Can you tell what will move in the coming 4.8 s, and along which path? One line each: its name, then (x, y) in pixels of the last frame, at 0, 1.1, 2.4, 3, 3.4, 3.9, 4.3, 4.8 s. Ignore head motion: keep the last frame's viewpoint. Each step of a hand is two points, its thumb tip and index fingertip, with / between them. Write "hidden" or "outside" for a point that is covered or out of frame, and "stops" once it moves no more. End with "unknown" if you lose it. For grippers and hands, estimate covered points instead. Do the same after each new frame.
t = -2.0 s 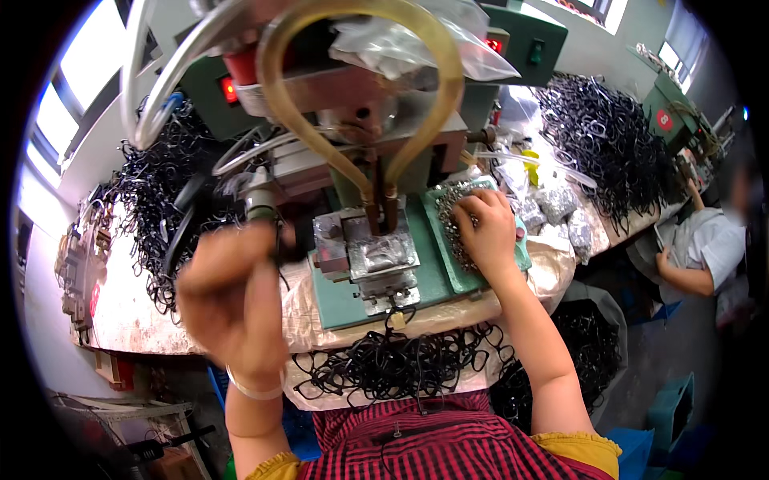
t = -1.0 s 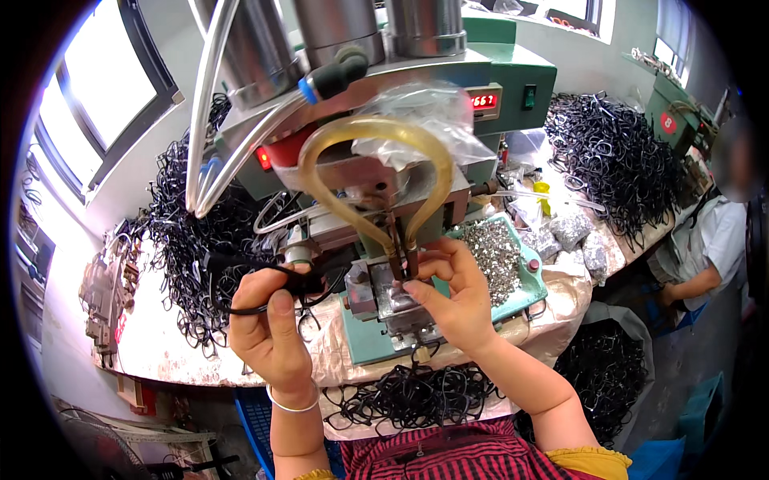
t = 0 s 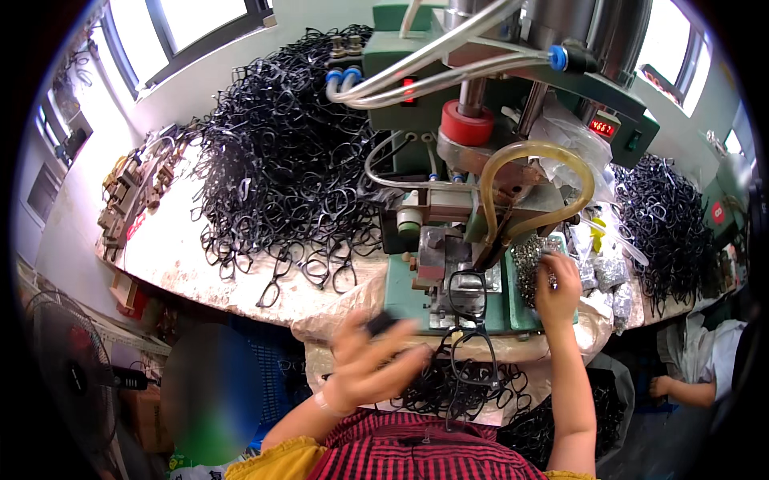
black eyeglass frame: hidden hidden hidden hidden hidden (341, 272) (377, 294) (472, 326)
left hand: (412, 344)/(425, 335) (337, 225)/(334, 231) (469, 348)/(482, 327) (260, 244)/(257, 235) (293, 245)/(291, 243) (335, 262)/(340, 258) (428, 272)/(431, 262) (474, 339)/(487, 327)
right hand: (546, 267)/(546, 258) (509, 261)/(517, 247) (528, 269)/(531, 262) (535, 255)/(538, 249) (567, 308)/(571, 302) (485, 268)/(501, 248) (482, 281)/(500, 247) (540, 274)/(545, 270)

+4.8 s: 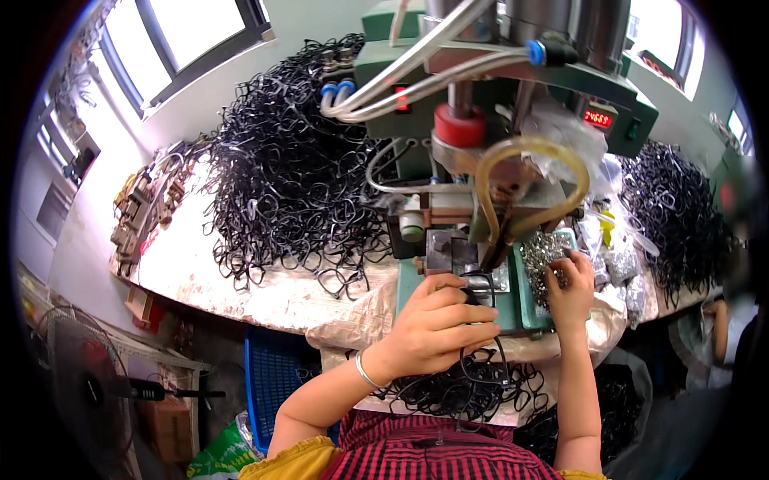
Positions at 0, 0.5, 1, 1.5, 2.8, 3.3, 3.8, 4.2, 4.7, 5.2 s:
black eyeglass frame: hidden hidden hidden (334, 280) (478, 328) (478, 328) (478, 328) (478, 328) hidden hidden
black eyeglass frame: hidden hidden hidden hidden hidden hidden hidden (345, 259) (461, 336) (480, 332)
left hand: (483, 339)/(496, 326) (374, 344)/(362, 320) (303, 221)/(299, 220) (343, 247)/(346, 242) (420, 465)/(390, 476) (295, 276)/(284, 271) (319, 260)/(318, 266) (338, 259)/(348, 250) (462, 336)/(468, 331) (414, 358)/(409, 330)
right hand: (550, 272)/(555, 267) (549, 263)/(549, 254) (562, 288)/(564, 281) (496, 262)/(515, 232) (544, 264)/(550, 262) (550, 256)/(553, 249) (539, 289)/(540, 279) (489, 267)/(508, 237) (543, 276)/(550, 260) (565, 274)/(568, 269)

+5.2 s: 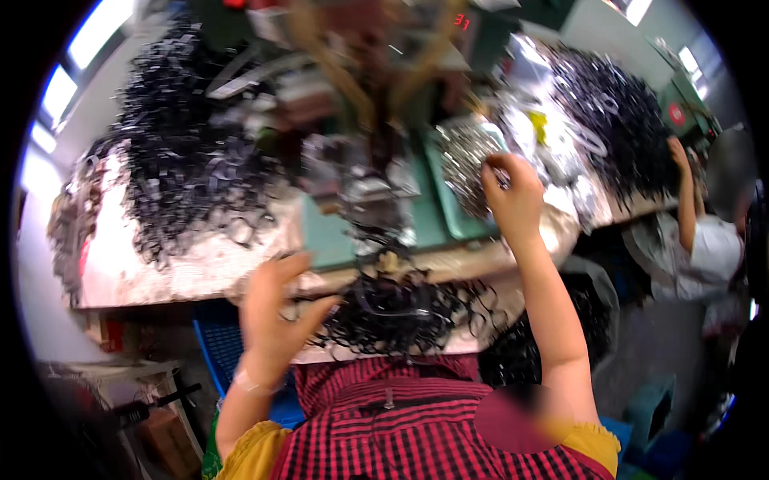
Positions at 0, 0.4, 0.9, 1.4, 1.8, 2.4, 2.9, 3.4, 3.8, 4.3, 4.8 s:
black eyeglass frame: hidden hidden hidden hidden hidden hidden hidden hidden hidden (213, 227) (369, 242)
bunch of black eyeglass frames: (402, 316) (448, 317) hidden hidden hidden hidden hidden hidden hidden hidden hidden
left hand: (327, 297)/(309, 265) (414, 347)/(409, 300) (482, 384)/(491, 365) (214, 198)/(205, 182) (192, 201)/(192, 199) (382, 224)/(397, 239) (181, 260)/(173, 259) (195, 224)/(197, 219) (221, 219)/(224, 233) (200, 208)/(204, 204) (373, 266)/(382, 251)
right hand: (488, 168)/(490, 162) (516, 184)/(512, 175) (499, 201)/(498, 192) (385, 163)/(404, 129) (371, 191)/(385, 137) (465, 176)/(470, 171) (500, 167)/(494, 163) (502, 197)/(503, 188) (436, 177)/(439, 166) (370, 165)/(384, 129) (468, 179)/(471, 172)

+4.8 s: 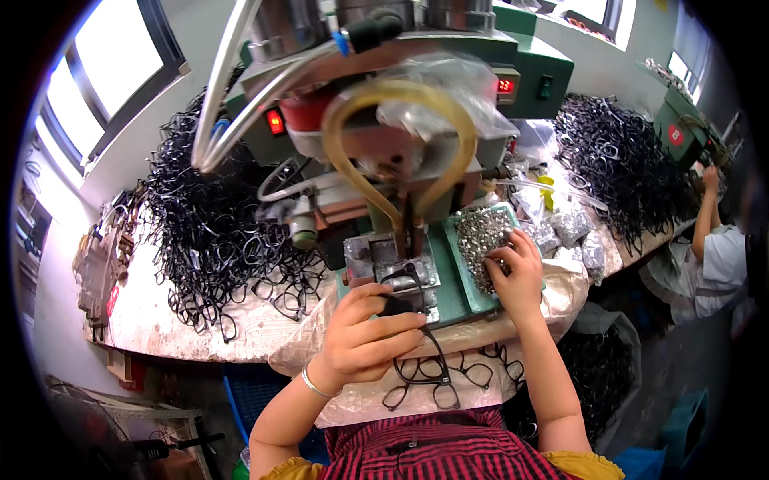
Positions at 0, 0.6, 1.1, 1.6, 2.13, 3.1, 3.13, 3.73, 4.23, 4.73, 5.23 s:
black eyeglass frame: hidden hidden hidden (280, 311) (395, 291) (414, 330) (414, 330) (414, 330) (414, 330) hidden hidden
black eyeglass frame: hidden hidden hidden hidden hidden hidden hidden (276, 278) (268, 294) (410, 320) (417, 331)
left hand: (415, 345)/(422, 335) (261, 340)/(253, 329) (304, 302)/(294, 312) (265, 300)/(288, 309) (443, 368)/(410, 372) (286, 313)/(289, 304) (289, 311)/(292, 303) (290, 295)/(290, 287) (278, 292)/(280, 282) (409, 334)/(423, 323) (311, 331)/(302, 321)
right hand: (491, 262)/(494, 256) (514, 254)/(513, 248) (514, 275)/(514, 267) (425, 261)/(431, 240) (430, 275)/(430, 242) (474, 244)/(472, 236) (476, 247)/(475, 239) (475, 283)/(475, 273) (416, 265)/(432, 230) (492, 264)/(498, 252) (526, 256)/(520, 252)

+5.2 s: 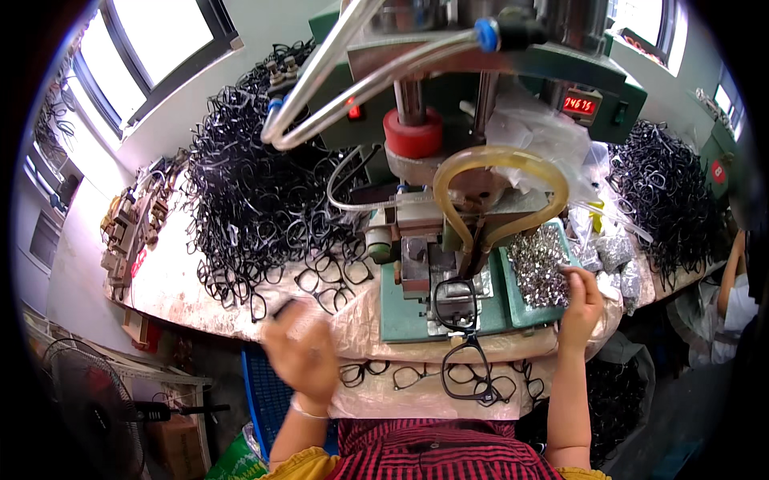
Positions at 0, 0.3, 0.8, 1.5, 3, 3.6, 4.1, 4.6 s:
black eyeglass frame: hidden hidden hidden (314, 312) (460, 338) (460, 338) hidden hidden
black eyeglass frame: hidden hidden hidden hidden (276, 318) (317, 289) (432, 347) (460, 335)
left hand: (348, 325)/(341, 314) (310, 295)/(306, 294) (298, 252)/(298, 253) (335, 305)/(342, 302) (270, 302)/(272, 305) (317, 278)/(316, 277) (430, 364)/(444, 356) (451, 357)/(464, 344)
right hand: (569, 274)/(563, 269) (538, 255)/(538, 250) (547, 287)/(550, 280) (467, 276)/(483, 239) (564, 296)/(567, 288) (476, 268)/(494, 244) (487, 286)/(492, 253) (521, 265)/(525, 252)

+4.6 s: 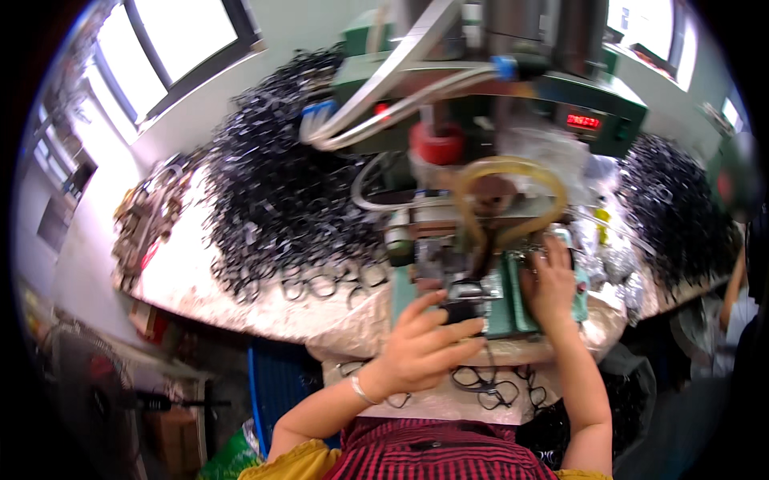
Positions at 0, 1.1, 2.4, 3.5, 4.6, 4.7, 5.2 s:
black eyeglass frame: (471, 336) (452, 341) hidden hidden hidden hidden hidden
black eyeglass frame: hidden (301, 290) (451, 339) (458, 343) hidden hidden hidden
left hand: (463, 354)/(476, 341) (311, 299)/(309, 295) (474, 317)/(486, 333) (317, 260)/(305, 250) (476, 353)/(486, 339) (474, 352)/(483, 338) (294, 322)/(287, 311)
right hand: (531, 273)/(535, 262) (549, 303)/(551, 295) (507, 269)/(507, 272) (559, 278)/(562, 274) (541, 279)/(546, 271) (538, 272)/(543, 268) (579, 281)/(576, 276)

